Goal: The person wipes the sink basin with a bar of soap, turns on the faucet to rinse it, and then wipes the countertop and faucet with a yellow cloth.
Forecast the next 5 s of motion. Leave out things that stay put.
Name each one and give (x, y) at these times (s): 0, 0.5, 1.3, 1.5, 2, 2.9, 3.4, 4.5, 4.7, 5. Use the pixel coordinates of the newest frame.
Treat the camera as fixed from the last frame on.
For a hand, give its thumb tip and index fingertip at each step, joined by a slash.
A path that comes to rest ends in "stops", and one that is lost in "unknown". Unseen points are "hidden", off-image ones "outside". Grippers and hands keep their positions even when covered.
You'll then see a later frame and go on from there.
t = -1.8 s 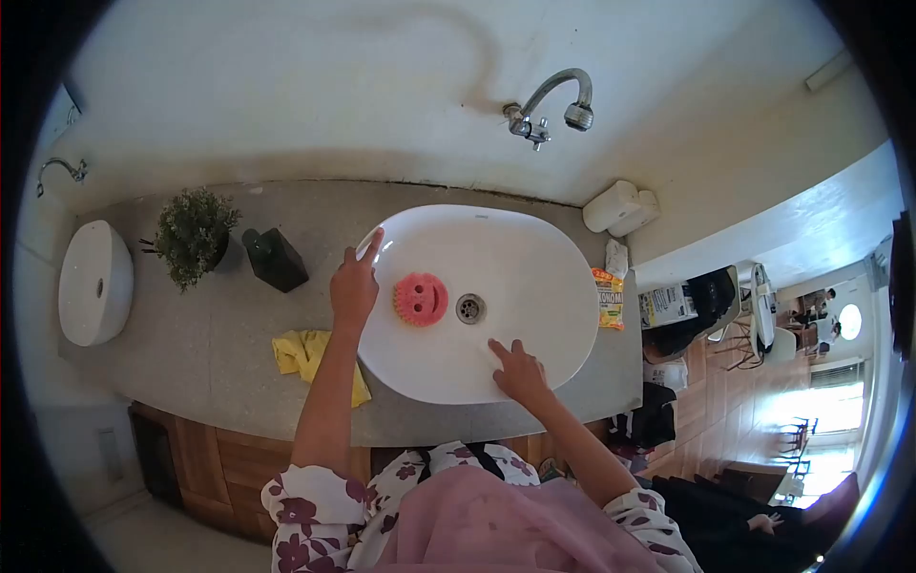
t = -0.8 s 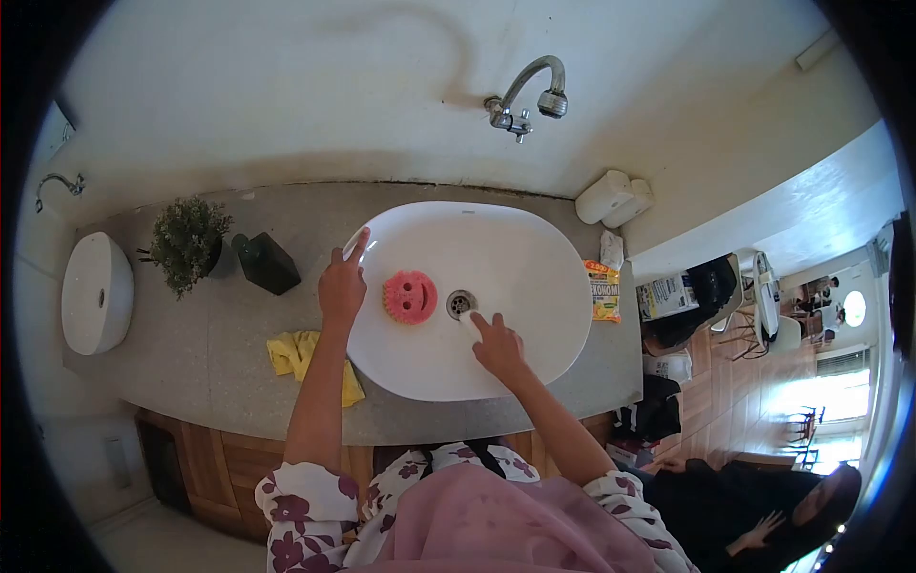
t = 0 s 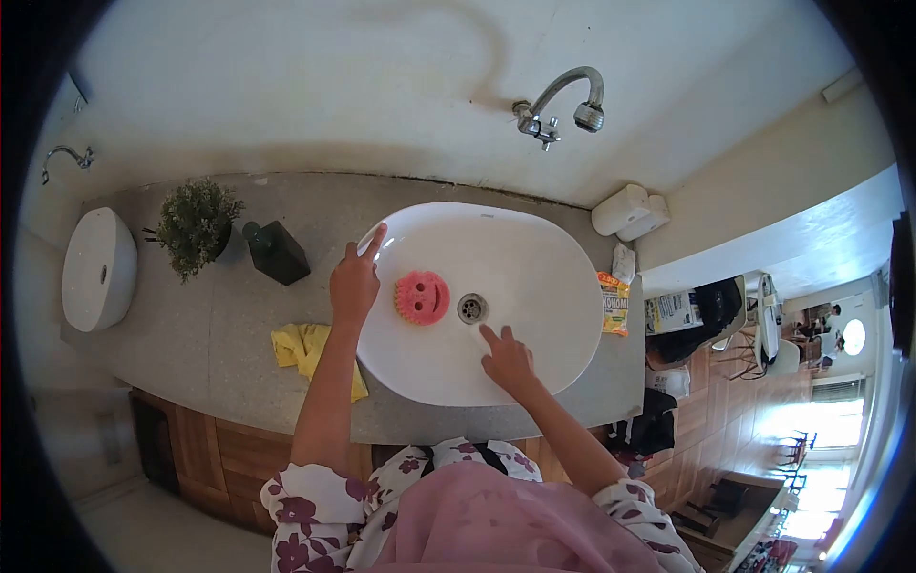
white bar of soap: (485, 340) (481, 324) (484, 324) (485, 337) (477, 318) (487, 324) (493, 334) (501, 312) (501, 338) (497, 328)
right hand: (489, 360)/(483, 327) (488, 347)/(483, 316) (492, 344)/(484, 314) (493, 355)/(485, 327) (482, 345)/(477, 312) (492, 347)/(488, 315) (501, 353)/(494, 324) (503, 329)/(503, 297) (505, 357)/(502, 325) (503, 341)/(498, 312)

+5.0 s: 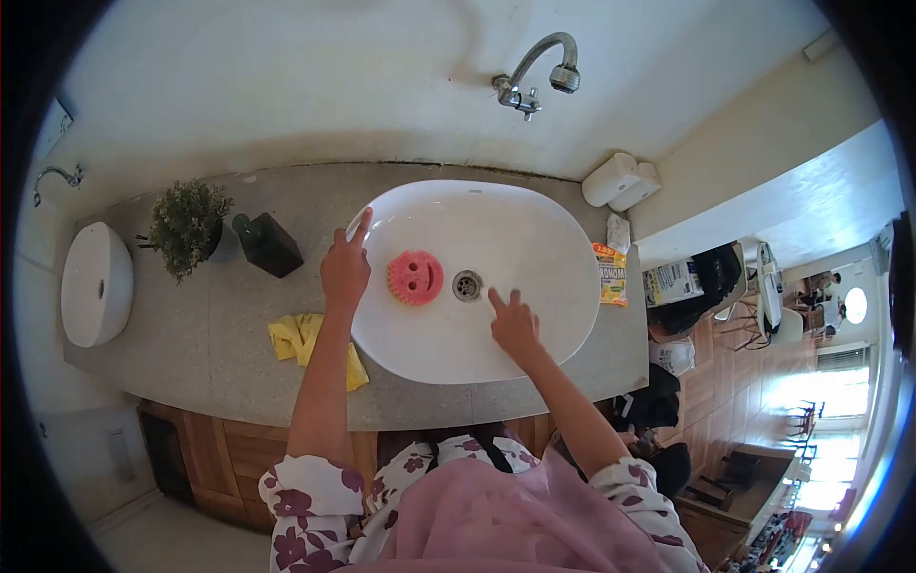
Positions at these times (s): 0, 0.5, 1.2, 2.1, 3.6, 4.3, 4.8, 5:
white bar of soap: (494, 304) (496, 317) (493, 316) (494, 315) (502, 333) (498, 338) (523, 359) (499, 349)
yellow cloth: (301, 340) (325, 346) (522, 423) (604, 349) hidden hidden hidden hidden
left hand: (359, 252)/(368, 210) (314, 347)/(306, 323) (540, 395)/(537, 389) (412, 370)/(424, 362) (351, 270)/(338, 231) stops
right hand: (500, 317)/(494, 288) (499, 335)/(498, 304) (501, 327)/(495, 304) (501, 329)/(496, 303) (510, 347)/(497, 318) (509, 351)/(491, 328) (538, 375)/(512, 353) (516, 363)/(490, 338)

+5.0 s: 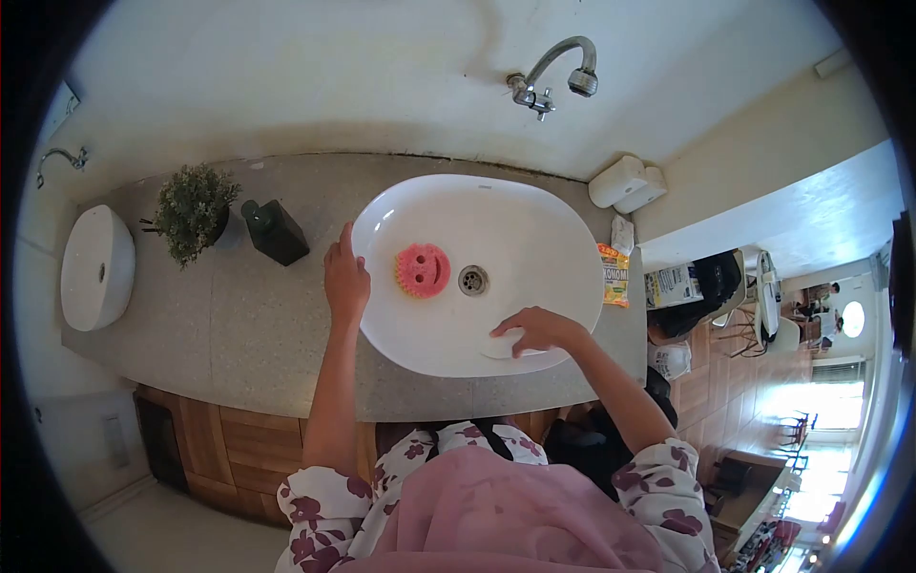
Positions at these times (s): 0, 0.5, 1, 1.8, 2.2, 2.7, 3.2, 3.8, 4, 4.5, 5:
white bar of soap: (502, 344) (487, 345) (508, 357) (474, 354) (498, 335) (505, 312) (496, 298) (502, 305) (497, 275) (501, 258) (502, 252)
right hand: (519, 359)/(494, 333) (510, 361)/(482, 340) (529, 369)/(498, 349) (498, 369)/(463, 347) (513, 352)/(491, 323) (512, 330)/(501, 301) (502, 319)/(497, 286) (512, 323)/(502, 294) (503, 291)/(497, 260) (504, 278)/(502, 246) (506, 276)/(505, 243)

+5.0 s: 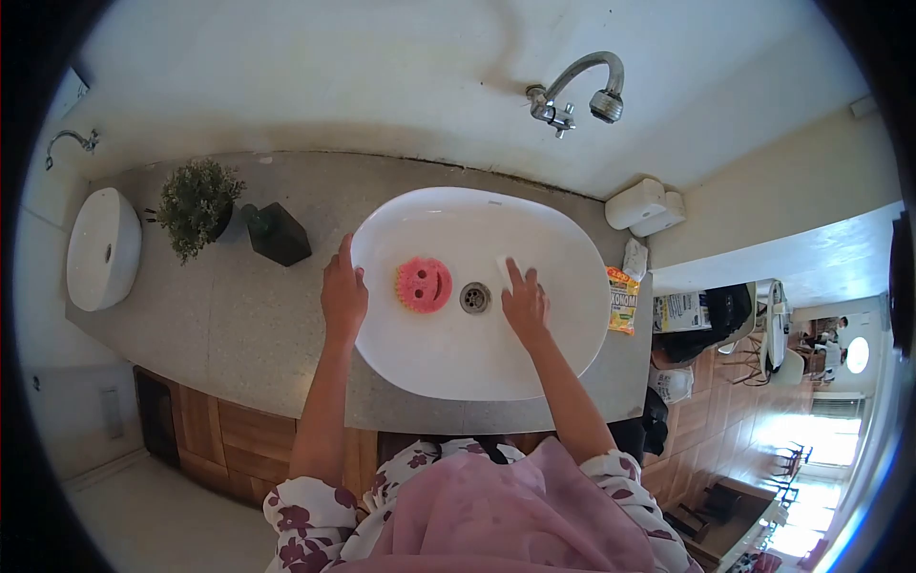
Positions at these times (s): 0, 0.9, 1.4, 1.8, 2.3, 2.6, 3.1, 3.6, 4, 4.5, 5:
white bar of soap: (508, 272) (514, 242) (508, 263) (510, 251) (513, 241) (539, 231) (543, 212) (503, 195) (541, 204) (578, 220) (599, 241)
right hand: (510, 297)/(512, 263) (510, 263)/(514, 229) (506, 283)/(511, 248) (509, 272)/(513, 238) (510, 259)/(515, 227) (533, 249)/(537, 217) (530, 233)/(552, 201) (499, 218)/(516, 180) (534, 223)/(552, 193) (573, 235)/(589, 206) (599, 259)/(606, 227)

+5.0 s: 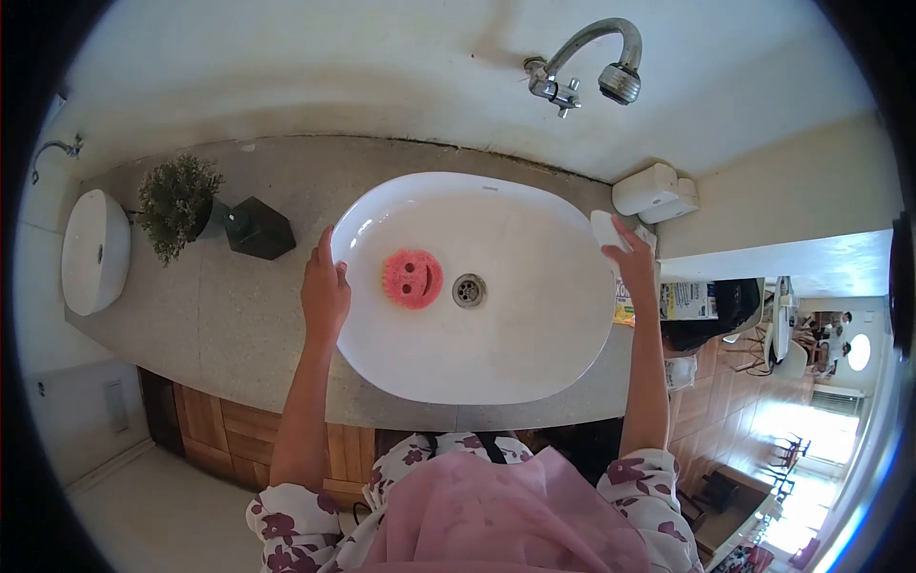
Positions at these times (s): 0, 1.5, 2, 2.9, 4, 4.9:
white bar of soap: (605, 232) (502, 317) (479, 293) (466, 343) (530, 383) (519, 384)
right hand: (605, 252)/(614, 217) (505, 342)/(502, 304) (494, 319)/(486, 282) (477, 358)/(460, 321) (544, 398)/(518, 369) (524, 395)/(500, 365)

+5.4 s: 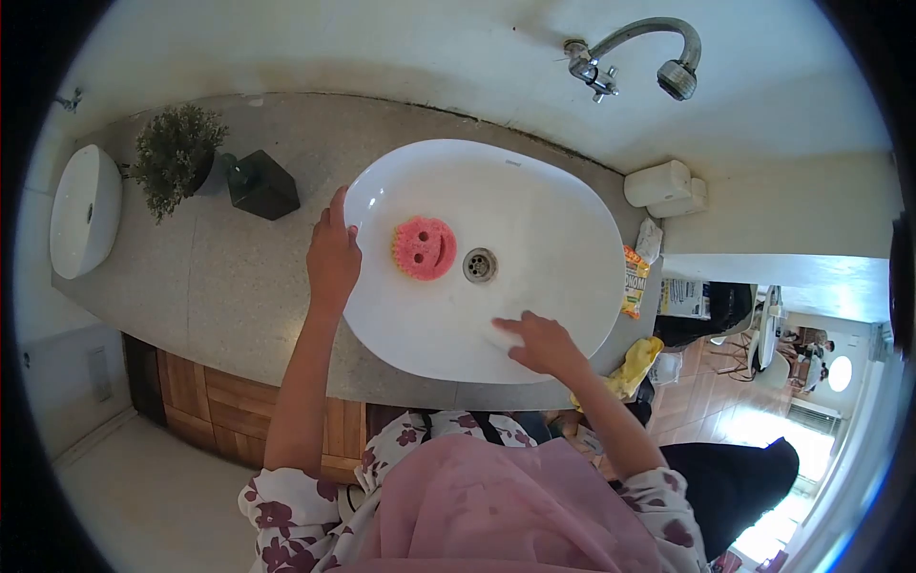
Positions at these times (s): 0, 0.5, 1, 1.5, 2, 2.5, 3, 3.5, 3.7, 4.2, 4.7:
white bar of soap: (502, 335) (501, 328) (514, 345) (532, 368) (531, 362) (510, 331) (513, 331) (526, 353) (536, 360) (523, 359) (555, 365)
right hand: (521, 357)/(499, 328) (517, 351)/(500, 323) (534, 358)/(512, 332) (545, 374)/(517, 349) (546, 371)/(518, 348) (530, 359)/(508, 327) (531, 350)/(510, 319) (547, 365)/(521, 337) (555, 374)/(527, 349) (551, 372)/(515, 349) (579, 374)/(545, 355)

